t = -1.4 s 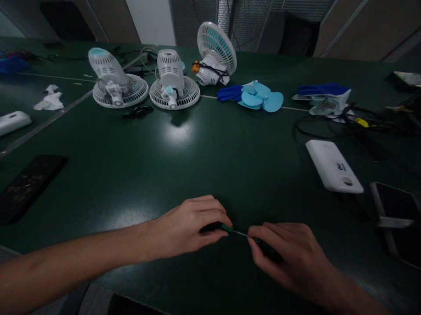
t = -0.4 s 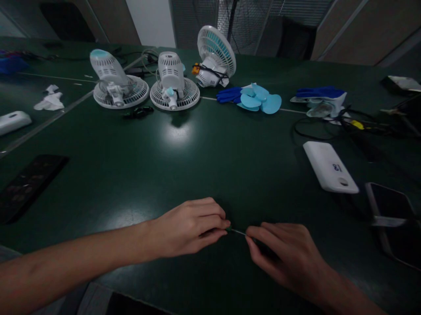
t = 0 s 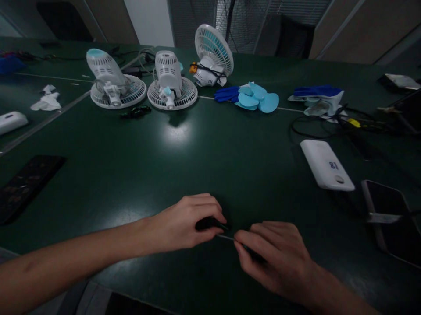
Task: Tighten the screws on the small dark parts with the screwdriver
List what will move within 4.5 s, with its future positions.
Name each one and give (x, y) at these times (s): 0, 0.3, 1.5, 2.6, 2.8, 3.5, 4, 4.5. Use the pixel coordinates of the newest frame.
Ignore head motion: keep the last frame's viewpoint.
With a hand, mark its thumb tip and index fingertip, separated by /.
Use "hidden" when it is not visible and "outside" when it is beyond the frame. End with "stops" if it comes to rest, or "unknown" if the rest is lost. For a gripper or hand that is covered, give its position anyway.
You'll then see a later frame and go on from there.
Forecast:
black-handled screwdriver: (247, 249) (262, 240) (241, 239) (259, 232) stops
small black plastic housing: (213, 224) (212, 224) (209, 224) (222, 216) (220, 215) (151, 166) (113, 137) (113, 137)
left hand: (220, 232)/(225, 228) (221, 234)/(227, 227) (218, 231)/(223, 226) (218, 217)/(224, 216) (214, 208)/(223, 202) (144, 173)/(152, 163) (104, 145)/(111, 129) (100, 145)/(103, 137)
right hand: (243, 241)/(240, 243) (254, 236)/(246, 233) (237, 233)/(230, 232) (250, 231)/(245, 227) (250, 231)/(244, 228) (251, 233)/(245, 230) stops

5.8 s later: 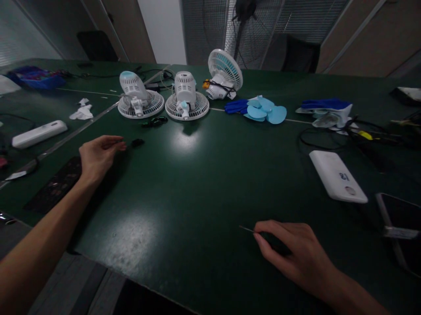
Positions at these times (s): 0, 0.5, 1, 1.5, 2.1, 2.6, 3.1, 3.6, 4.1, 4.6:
left hand: (126, 144)/(123, 138) (129, 144)/(126, 140) (125, 143)/(123, 138) (126, 144)/(123, 138) (135, 138)/(133, 135) (136, 141)/(133, 138) (137, 142)/(134, 140) stops

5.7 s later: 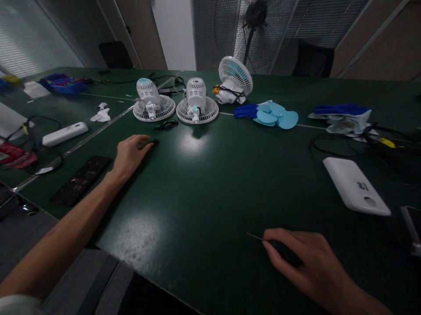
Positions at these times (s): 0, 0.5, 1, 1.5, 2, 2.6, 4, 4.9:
small black plastic housing: (154, 143) (154, 143) (151, 141) (148, 142) (147, 142) (155, 144) (230, 223) (229, 223)
small green circuit board: (153, 141) (153, 140) hidden hidden hidden hidden (240, 226) (239, 226)
left hand: (152, 146)/(151, 140) (153, 145)/(149, 141) (154, 141)/(149, 136) (156, 141)/(154, 140) (155, 141)/(153, 140) (154, 147)/(158, 140) (238, 233)/(244, 228) (236, 232)/(243, 229)
right hand: (270, 247)/(262, 240) (270, 247)/(261, 240) (269, 246)/(261, 240) (269, 247)/(261, 240) (270, 247)/(262, 241) (270, 247)/(262, 240) (266, 242)/(259, 237) (262, 240)/(254, 236)

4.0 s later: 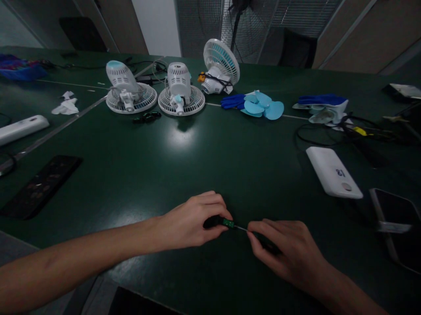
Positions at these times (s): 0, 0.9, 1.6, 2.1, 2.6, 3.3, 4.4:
small black plastic housing: (217, 221) (216, 222) (220, 218) (151, 149) (129, 136) stops
left hand: (226, 230)/(232, 225) (224, 229)/(231, 225) (224, 225)/(231, 219) (151, 154)/(154, 148) (117, 134)/(121, 134) (117, 139)/(117, 136) (83, 169)/(82, 161)

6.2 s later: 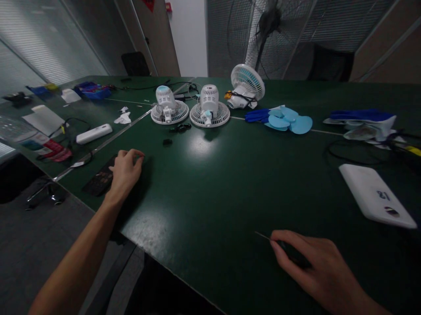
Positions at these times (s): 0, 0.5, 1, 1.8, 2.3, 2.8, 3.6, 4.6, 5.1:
black smartphone with lit screen: (104, 178) (104, 178) (104, 178) (104, 178) (111, 173) (116, 170) hidden (114, 168) (114, 168)
left hand: (142, 156)/(143, 154) (130, 165)/(131, 163) (126, 169)/(126, 166) (142, 188)/(148, 178) unknown

